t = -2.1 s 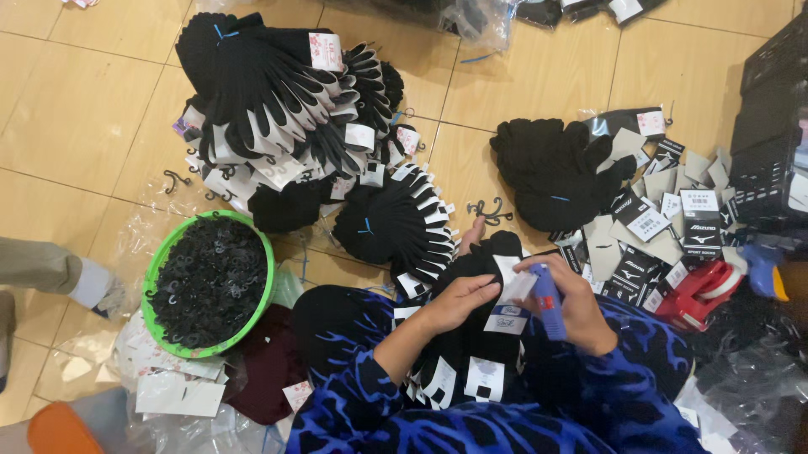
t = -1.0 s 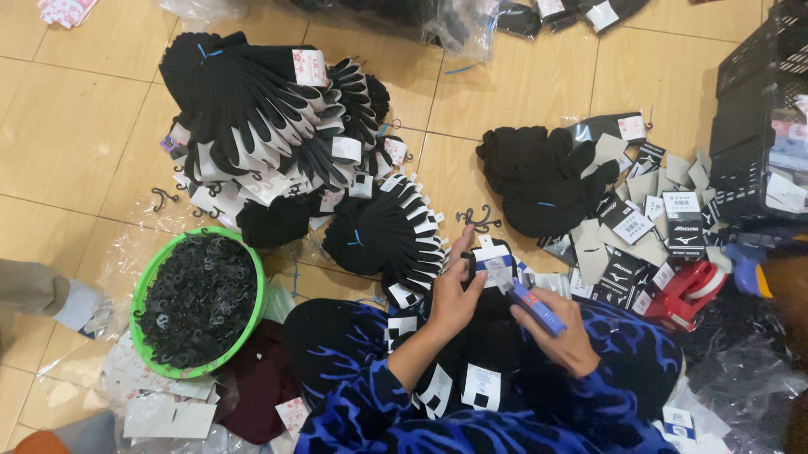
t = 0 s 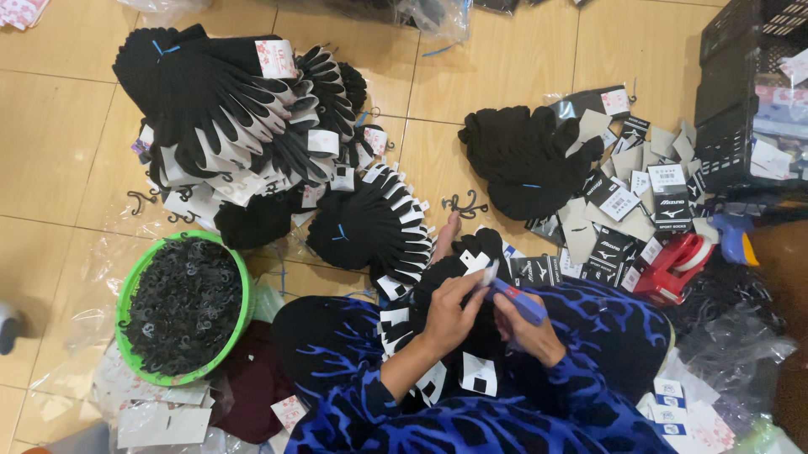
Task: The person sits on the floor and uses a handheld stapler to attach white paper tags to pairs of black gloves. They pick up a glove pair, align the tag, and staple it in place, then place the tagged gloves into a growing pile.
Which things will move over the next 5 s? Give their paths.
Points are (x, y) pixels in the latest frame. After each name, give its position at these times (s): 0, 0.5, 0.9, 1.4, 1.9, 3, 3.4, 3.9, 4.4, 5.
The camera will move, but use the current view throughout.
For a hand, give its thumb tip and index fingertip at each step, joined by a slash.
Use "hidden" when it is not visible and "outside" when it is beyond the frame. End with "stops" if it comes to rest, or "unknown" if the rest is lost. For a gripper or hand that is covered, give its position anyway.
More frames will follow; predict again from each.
blue tagging gun: (520, 301) (563, 229) (508, 240) (499, 245) (568, 218) (523, 274) (528, 263) (504, 288) (505, 290) (622, 289)
bundle of black gloves: (461, 315) (466, 312) (465, 316) (446, 317) (451, 313) (453, 337) (458, 331) (461, 332) stops
white and blue paper tag: (477, 266) (477, 375) (472, 371) (441, 378) (445, 377) (449, 379) (448, 374) (451, 374) stops
white and blue paper tag: hidden hidden hidden (484, 246) (525, 220) (486, 288) (483, 263) (470, 248) (471, 254) (459, 275)
left hand: (486, 290)/(489, 275) (504, 317)/(507, 328) (488, 269)/(476, 257) (428, 258)/(419, 247) (463, 255)/(456, 234) (478, 273)/(480, 272) (472, 275)/(467, 260) (465, 254)/(462, 227) (482, 272)/(481, 262) (448, 267)/(452, 243)
right hand: (494, 296)/(499, 321) (542, 246)/(545, 237) (508, 255)/(513, 241) (512, 254)/(511, 245) (530, 225)/(544, 217) (491, 281)/(499, 262) (490, 269)/(508, 253) (482, 290)/(492, 290) (478, 293)/(487, 299) (579, 289)/(581, 301)

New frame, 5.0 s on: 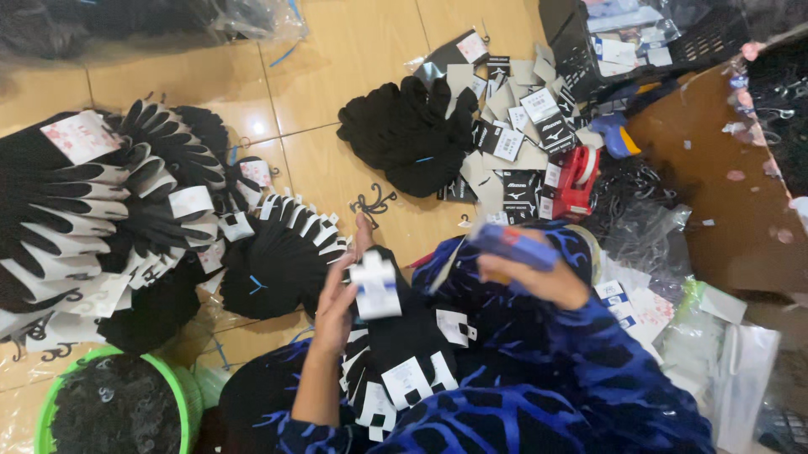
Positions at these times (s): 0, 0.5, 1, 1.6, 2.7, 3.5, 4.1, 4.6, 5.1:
blue tagging gun: (515, 246) (629, 286) hidden hidden hidden hidden (588, 275) (602, 273) (666, 275)
bundle of black gloves: (401, 338) (400, 333) (402, 325) (399, 328) (405, 332) (413, 338) (422, 341) stops
white and blue paper tag: (375, 286) (406, 385) (409, 385) (411, 385) (412, 385) (413, 388) (423, 386) stops
white and blue paper tag: hidden (608, 279) (630, 262) (634, 303) (652, 321) (680, 290) (528, 281) (535, 299) (560, 297)
stack of white and blue tags: hidden hidden hidden hidden (627, 286) (559, 279) stops
left hand: (360, 283)/(357, 257) (382, 266)/(374, 277) (371, 256)/(355, 250) (369, 245)/(356, 241) (379, 259)/(354, 233) (416, 282)/(409, 259) (421, 288)/(414, 263) (415, 286)/(413, 271) (425, 292)/(417, 282)
right hand: (478, 261)/(486, 271) (632, 297)/(629, 298) (620, 291)/(634, 280) (617, 330)/(634, 318) (635, 351)/(665, 333) (681, 273)/(682, 259) (570, 282)/(598, 278) (569, 281)/(613, 273) (612, 283)/(615, 267)

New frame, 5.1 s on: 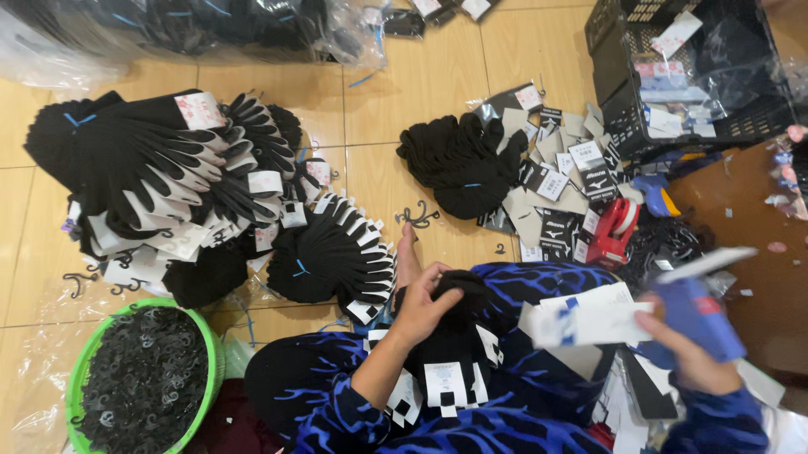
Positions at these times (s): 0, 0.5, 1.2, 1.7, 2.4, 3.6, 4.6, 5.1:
blue tagging gun: (697, 315) (485, 310) (499, 289) (488, 312) (485, 317) (540, 341) (626, 306) (626, 306)
bundle of black gloves: (448, 338) (435, 348) (445, 344) (443, 340) (447, 342) (430, 335) (313, 245) (313, 245)
white and blue paper tag: (588, 324) (454, 287) (463, 291) (444, 271) (445, 278) (416, 376) hidden hidden
left hand: (462, 291)/(456, 281) (458, 303)/(447, 277) (456, 306)/(449, 281) (438, 282)/(436, 280) (460, 295)/(458, 286) (410, 334)/(403, 302) (472, 219)/(432, 192) (471, 175)/(458, 165)
right hand: (641, 317)/(646, 303) (477, 294)/(472, 281) (473, 298)/(486, 278) (465, 315)/(477, 311) (457, 323)/(467, 326) (538, 350)/(538, 322) (600, 313)/(626, 301) (601, 313)/(621, 301)

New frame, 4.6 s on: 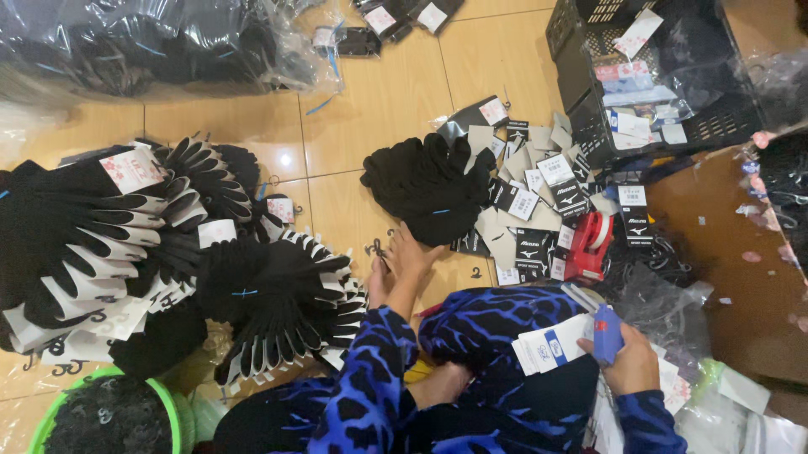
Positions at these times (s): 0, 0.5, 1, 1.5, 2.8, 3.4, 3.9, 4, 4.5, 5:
blue tagging gun: (606, 333) (607, 332) (603, 337) (596, 337) (495, 360) (495, 354) (508, 339) (497, 355) (483, 359) (487, 356)
bundle of black gloves: (427, 187) (432, 199) (425, 324) (415, 347) (415, 336) (408, 337) (412, 335) (413, 336) (407, 343) (407, 343)
white and blue paper tag: hidden hidden hidden (569, 339) (460, 341) (454, 354) (454, 327) (439, 315) stops
left hand: (444, 247)/(400, 221) (434, 209)/(419, 201) (414, 385)/(419, 363) (423, 370)/(412, 372) (449, 340)/(429, 299) (446, 354)/(445, 332) (440, 339)/(435, 327) (423, 327)/(420, 325) (440, 342)/(442, 331) (450, 347)/(447, 336)
right hand: (581, 342)/(607, 326) (582, 342)/(601, 325) (583, 340)/(602, 332) (606, 347)/(612, 344) (482, 334)/(488, 321) (456, 357)/(462, 335) (473, 344)/(491, 325) (470, 364)/(484, 351) (456, 357)/(469, 361) (462, 353)/(465, 372)

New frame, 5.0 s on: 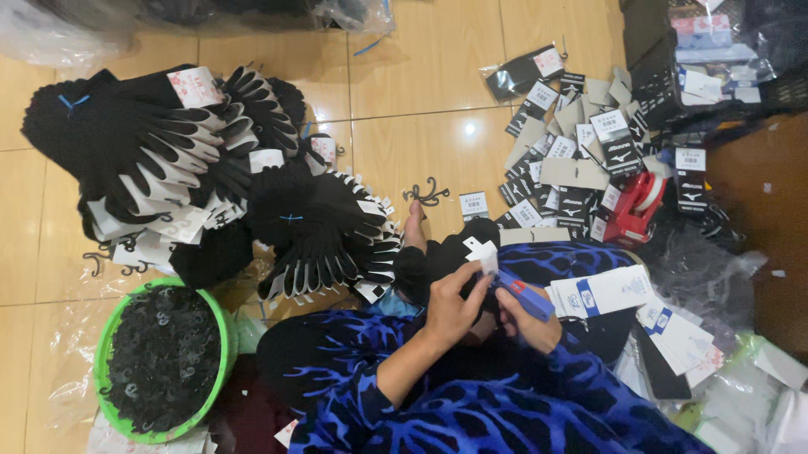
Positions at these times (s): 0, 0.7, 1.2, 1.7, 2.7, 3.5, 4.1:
blue tagging gun: (524, 295) (526, 304) (530, 310) (641, 324) (634, 298) (687, 309) (534, 303)
bundle of black gloves: (448, 271) (453, 269) (455, 270) (462, 276) (458, 282) (471, 281) (458, 275)
white and blue paper tag: (482, 255) (480, 265) (494, 267) (459, 367) (452, 366) (466, 385) (466, 382)
white and blue paper tag: hidden hidden hidden hidden (594, 293) (579, 323) (499, 292)
left hand: (491, 278)/(489, 267) (495, 278)/(489, 280) (492, 283)/(500, 259) (503, 296)/(508, 306) (467, 265)/(452, 253) (510, 292)/(511, 278) (483, 277)/(494, 272)
right hand: (498, 290)/(500, 309) (497, 300)/(496, 315) (521, 290)/(511, 324) (658, 306)/(612, 303) (608, 303)/(648, 283) (633, 305)/(643, 287) (507, 292)/(521, 278)

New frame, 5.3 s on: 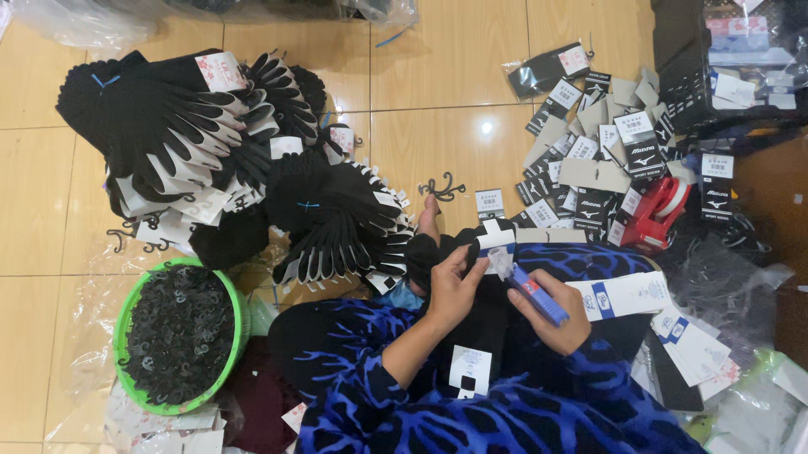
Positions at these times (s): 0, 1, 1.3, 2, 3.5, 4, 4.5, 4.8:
blue tagging gun: (538, 295) (556, 292) (541, 302) (538, 312) (526, 298) (529, 303) (666, 285) (658, 290)
white and blue paper tag: (496, 245) (499, 255) (503, 259) (498, 258) (494, 257) (495, 257) (474, 362) (474, 349)
left hand: (491, 258)/(490, 249) (486, 270)/(503, 264) (501, 284)/(504, 273) (494, 272)/(494, 276) (486, 279)/(489, 258) (503, 281)/(502, 264) (483, 286)/(498, 325) (473, 255)/(467, 254)
right hand: (511, 294)/(523, 295) (533, 285)/(524, 281) (510, 297)/(523, 290) (512, 306)/(521, 304) (497, 294)/(510, 304) (511, 284)/(506, 313) (636, 286)/(675, 280) (649, 296)/(672, 300)

